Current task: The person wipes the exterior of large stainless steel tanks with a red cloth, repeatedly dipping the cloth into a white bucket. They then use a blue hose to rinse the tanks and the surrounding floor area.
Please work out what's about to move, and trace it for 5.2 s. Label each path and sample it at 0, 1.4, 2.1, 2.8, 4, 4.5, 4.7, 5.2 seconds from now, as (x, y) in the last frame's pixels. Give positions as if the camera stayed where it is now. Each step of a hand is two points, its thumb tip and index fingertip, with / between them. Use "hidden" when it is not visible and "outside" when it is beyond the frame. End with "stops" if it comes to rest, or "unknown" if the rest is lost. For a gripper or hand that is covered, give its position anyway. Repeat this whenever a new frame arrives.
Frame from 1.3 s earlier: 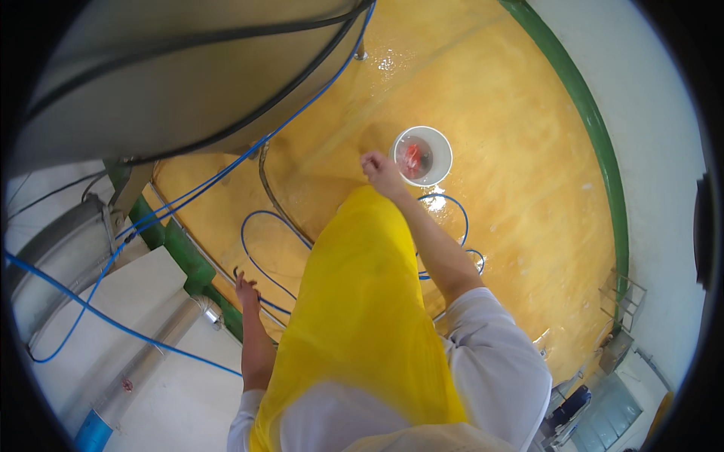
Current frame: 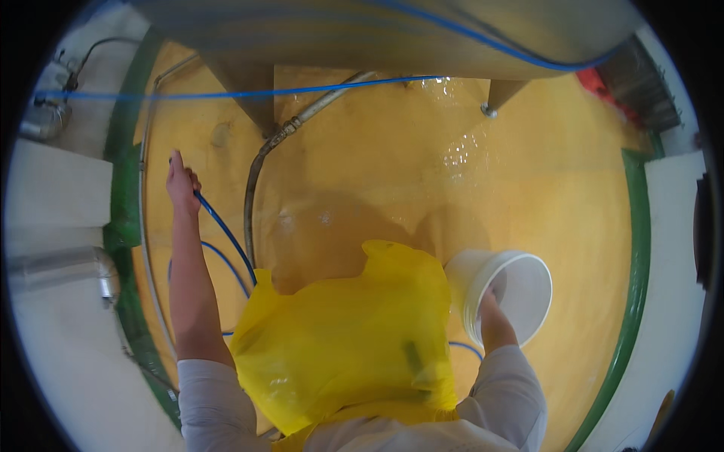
red cloth: hidden (107, 178) (313, 150) (558, 94) (437, 123) (628, 109) (580, 116) (279, 162)
blue water hose: (213, 212) (271, 195) (274, 197) (235, 180) (213, 188) (184, 193) (183, 191) (229, 187)
thin blue air tube: (226, 94) (496, 99) (436, 123) (385, 43) (345, 73) (395, 32) (374, 64) (420, 101)
left hand: (174, 152)/(182, 151) (224, 114)/(229, 96) (263, 105)/(280, 117) (169, 115)/(190, 119) (157, 118)/(169, 116) (126, 131)/(137, 129) (125, 133)/(134, 130) (173, 114)/(199, 95)
right hand: (468, 280)/(469, 271) (112, 121)/(100, 109) (339, 138)/(325, 128) (570, 93)/(567, 73) (457, 112)/(450, 101) (650, 112)/(647, 96) (604, 116)/(597, 98) (317, 130)/(289, 112)

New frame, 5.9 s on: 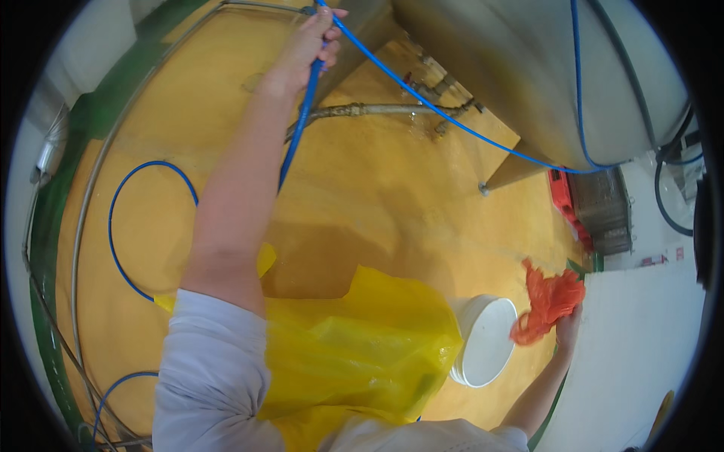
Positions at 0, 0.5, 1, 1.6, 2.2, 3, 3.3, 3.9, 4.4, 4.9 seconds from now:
red cloth: (549, 301) (543, 291) (536, 280) outside outside (616, 131) hidden hidden hidden hidden
blue water hose: (309, 99) (329, 88) (344, 94) (336, 46) (320, 92) outside hidden hidden hidden hidden
thin blue air tube: (436, 110) (415, 106) (420, 108) (408, 135) (401, 110) (451, 19) (451, 19) hidden hidden hidden
left hand: (325, 7)/(339, 17) (342, 8)/(358, 28) (348, 22)/(368, 28) (361, 57)/(368, 67) (358, 109)/(363, 112) outside unknown
right hand: (557, 300)/(560, 287) (453, 320)/(451, 316) (543, 270)/(539, 266) outside unknown

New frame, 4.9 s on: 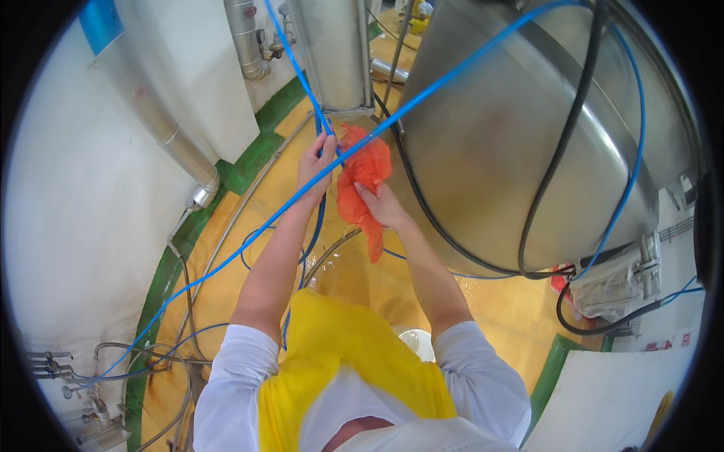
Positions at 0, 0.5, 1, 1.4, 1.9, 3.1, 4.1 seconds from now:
red cloth: (363, 175) (351, 211) (392, 249) (414, 273) (365, 247) (395, 261) (484, 284)
blue water hose: (321, 206) (323, 228) (322, 201) (344, 171) (357, 273) (371, 262) (372, 244)
thin blue air tube: (329, 133) (321, 170) (344, 202) (371, 222) (419, 280) (341, 236) (393, 243)
left hand: (329, 137)/(331, 131) (330, 158)/(338, 166) (303, 133)/(315, 144) (343, 185)/(348, 179) (353, 212)/(359, 223) (350, 201)/(361, 212) (344, 182)/(358, 193)
right hand: (358, 186)/(355, 180) (350, 214)/(343, 211) (399, 264)/(403, 262) (419, 285)/(420, 278) (375, 265)/(380, 257) (409, 279)/(412, 269) (490, 294)/(491, 286)

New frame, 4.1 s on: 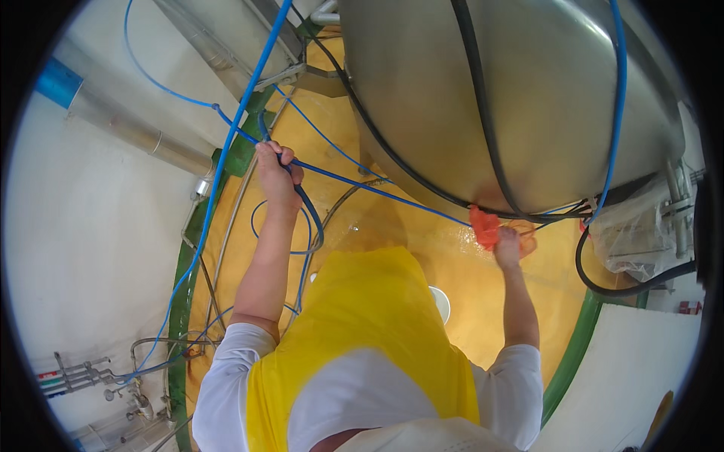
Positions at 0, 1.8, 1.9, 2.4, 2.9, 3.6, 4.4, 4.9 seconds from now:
red cloth: (489, 228) (396, 229) (376, 230) (454, 301) (478, 351) (418, 301) stops
blue water hose: (303, 197) (299, 222) (301, 234) (314, 202) (328, 253) (358, 289) (428, 340) (495, 356)
thin blue air tube: (385, 193) (353, 218) (336, 208) (350, 140) stops
left hand: (258, 143)/(277, 149) (272, 157)/(289, 166) (297, 174)/(308, 179) (308, 225)/(313, 213) (312, 275)/(322, 258) (343, 300)/(352, 291) (414, 352)/(410, 347) (452, 379)/(452, 369)
right hand: (495, 240)/(495, 230) (420, 246)/(422, 232) (396, 245)/(401, 228) (482, 323)/(483, 299) (474, 364)/(480, 350) (407, 346)/(414, 348) (421, 371)/(421, 366) (494, 373)/(497, 360)

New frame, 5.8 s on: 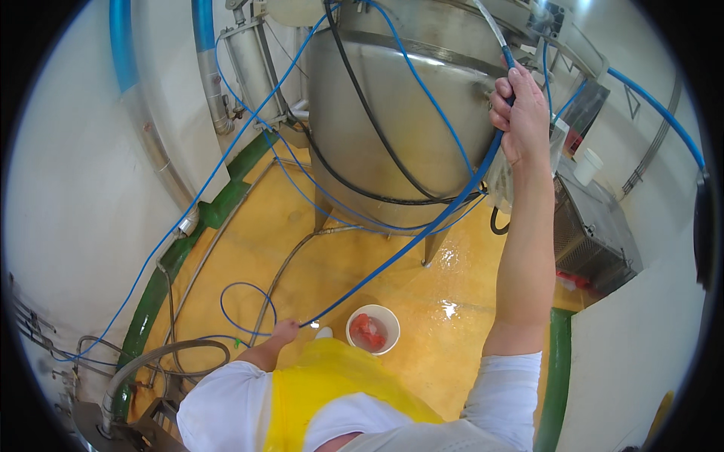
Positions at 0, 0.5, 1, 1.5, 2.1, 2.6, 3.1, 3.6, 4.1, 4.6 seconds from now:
blue water hose: (509, 62) (375, 290) (334, 342) (309, 294) (305, 290) (280, 282) (273, 284) stops
left hand: (297, 323)/(294, 326) (309, 303)/(308, 303) (326, 352)/(323, 352) (303, 305)/(306, 298) (302, 294)/(305, 292) (280, 285)/(281, 283) (273, 287)/(273, 285) (271, 287)/(271, 283) (272, 285)/(271, 282) (270, 281)/(272, 278)
right hand: (514, 70)/(502, 60) (384, 265)/(381, 270) (346, 327)/(342, 328) (360, 351)/(357, 352) (412, 116)/(409, 117) outside outside outside outside (348, 97)/(344, 100)

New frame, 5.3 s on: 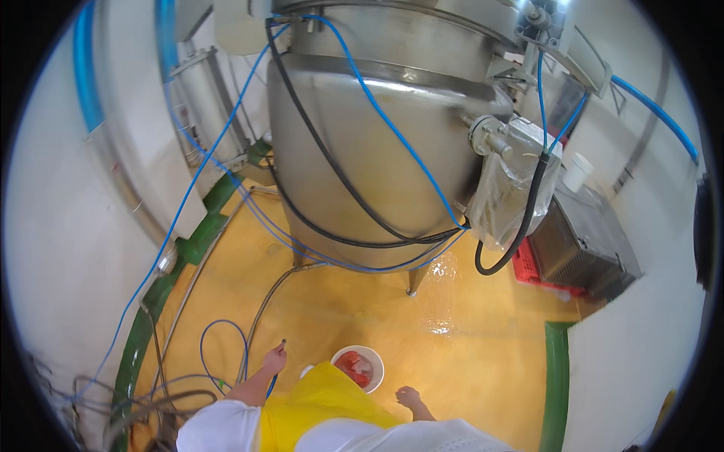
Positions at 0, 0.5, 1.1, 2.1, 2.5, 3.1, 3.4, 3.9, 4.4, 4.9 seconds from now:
blue water hose: (282, 346) (298, 356) (311, 352) (326, 361) (340, 353) (340, 363) (361, 359) (429, 334) (452, 324) (501, 328)
left hand: (284, 350)/(284, 343) (304, 360)/(299, 356) (316, 362)/(314, 363) (329, 371)/(329, 372) (341, 361)/(338, 364) (340, 374)/(337, 376) (360, 368)/(358, 368) (429, 343)/(423, 345) (452, 334)/(444, 337) (501, 341)/(495, 341)
right hand: (395, 393)/(396, 393) (416, 386)/(414, 387) (403, 375)/(400, 375) (407, 383)/(404, 384) outside outside (434, 437)/(433, 437) (490, 422)/(487, 423) (488, 410)/(486, 413) (527, 339)/(521, 343)

